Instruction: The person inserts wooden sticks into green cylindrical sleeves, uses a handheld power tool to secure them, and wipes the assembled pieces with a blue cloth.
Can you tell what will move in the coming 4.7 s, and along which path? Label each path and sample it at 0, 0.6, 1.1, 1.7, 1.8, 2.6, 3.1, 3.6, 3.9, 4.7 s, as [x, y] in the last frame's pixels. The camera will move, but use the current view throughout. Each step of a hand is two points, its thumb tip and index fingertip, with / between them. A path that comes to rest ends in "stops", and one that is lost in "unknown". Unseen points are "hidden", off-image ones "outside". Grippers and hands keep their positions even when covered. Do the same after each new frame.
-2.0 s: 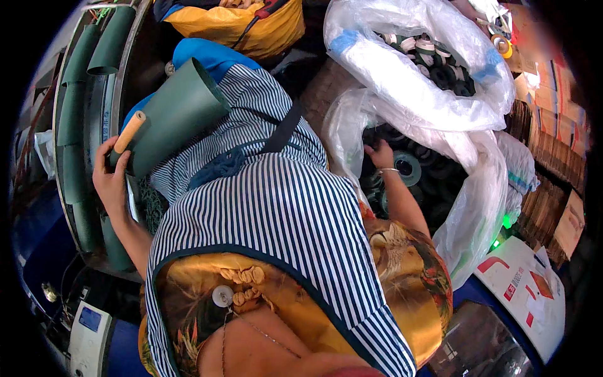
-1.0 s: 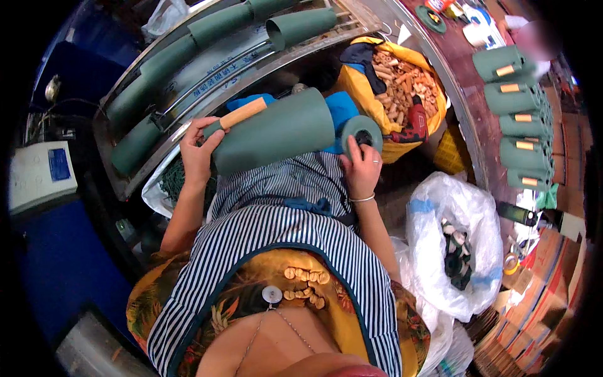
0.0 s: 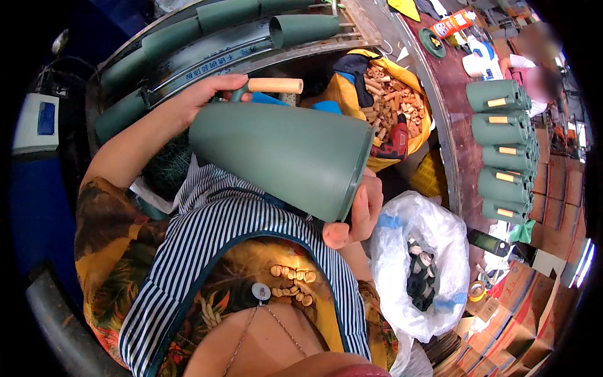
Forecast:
green jug with wooden handle: [283, 156] [304, 135] [363, 127] [494, 139] [494, 128] hidden hidden hidden hidden [495, 158]
green cylindrical sleeve: hidden hidden hidden hidden hidden hidden hidden [153, 253] [143, 207] [151, 179]
left hand: [244, 75]/[251, 82] [261, 127]/[266, 121] [351, 144]/[371, 141] [248, 101]/[252, 88] [187, 124]/[184, 122] [145, 217]/[149, 218] [133, 200]/[137, 198] [153, 285]/[153, 278] [132, 233]/[135, 226] [150, 165]/[161, 163]
right hand: [341, 223]/[368, 177] [377, 144]/[363, 126] [379, 155]/[383, 142] [499, 146]/[494, 146] [500, 134]/[495, 135] [416, 92]/[425, 82] [393, 142]/[393, 125] [278, 101]/[272, 89] [168, 188]/[151, 180] [163, 195]/[143, 187]

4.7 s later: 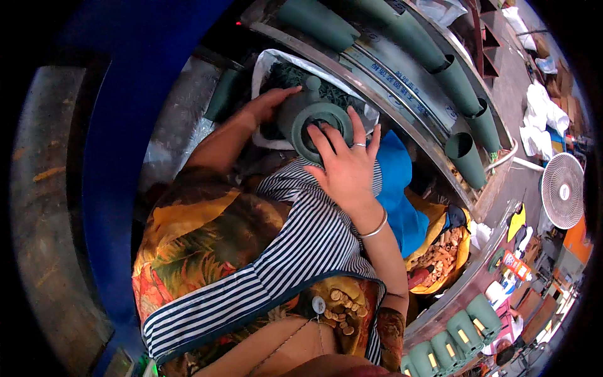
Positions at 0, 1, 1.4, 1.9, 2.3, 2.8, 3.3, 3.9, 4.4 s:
green cylindrical sleeve: [313, 123] [414, 94] [441, 121] [450, 126] stops
green cylindrical sleeve: [318, 23] [318, 23] [318, 23] [325, 3] [349, 34] [340, 35] [350, 30] [506, 210] [513, 216]
blue wiping cloth: [455, 217] [455, 217] [455, 217] [455, 217] [455, 217] [455, 217] [451, 219] [489, 164] [484, 215]
left hand: [300, 88]/[307, 99] [397, 56]/[395, 56] [427, 80]/[420, 76] outside [347, 15]/[351, 2] [342, 9]/outside [380, 15]/outside [480, 187]/[501, 178] [473, 237]/[485, 225]
right hand: [313, 163]/[312, 129] [411, 242]/[419, 240] [403, 242]/[410, 240] [404, 239]/[412, 237] [403, 241]/[411, 240] [415, 244]/[424, 243] [455, 230]/[453, 231] [494, 193]/[504, 193] [506, 233]/[505, 207]

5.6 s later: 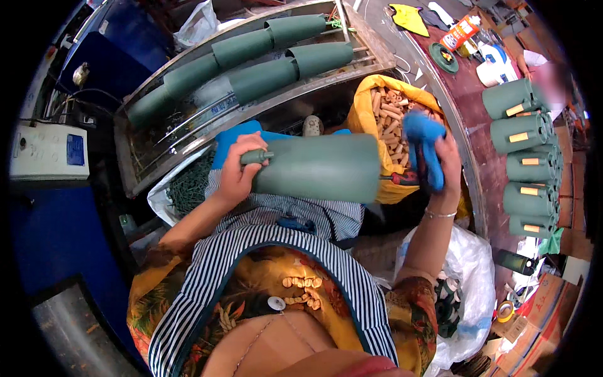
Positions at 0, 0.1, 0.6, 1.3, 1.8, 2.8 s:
green cylindrical sleeve: [316, 168] [312, 167] [306, 169] [310, 167] [299, 185] [301, 186]
blue wiping cloth: [424, 146] [399, 101] [369, 108] stops
red power drill: [405, 177] [405, 177] [421, 166] [422, 183] [352, 174] [357, 196]
left hand: [267, 170]/[264, 154] [271, 172]/[268, 158] [257, 174]/[259, 165] [251, 143]/[264, 155] [251, 152]/[263, 167] [264, 160]/[272, 172]
right hand: [438, 140]/[423, 127] [397, 109]/[395, 103] [423, 180]/[417, 184] [430, 201]/[421, 190] [415, 179]/[387, 187] [410, 200]/[390, 209]

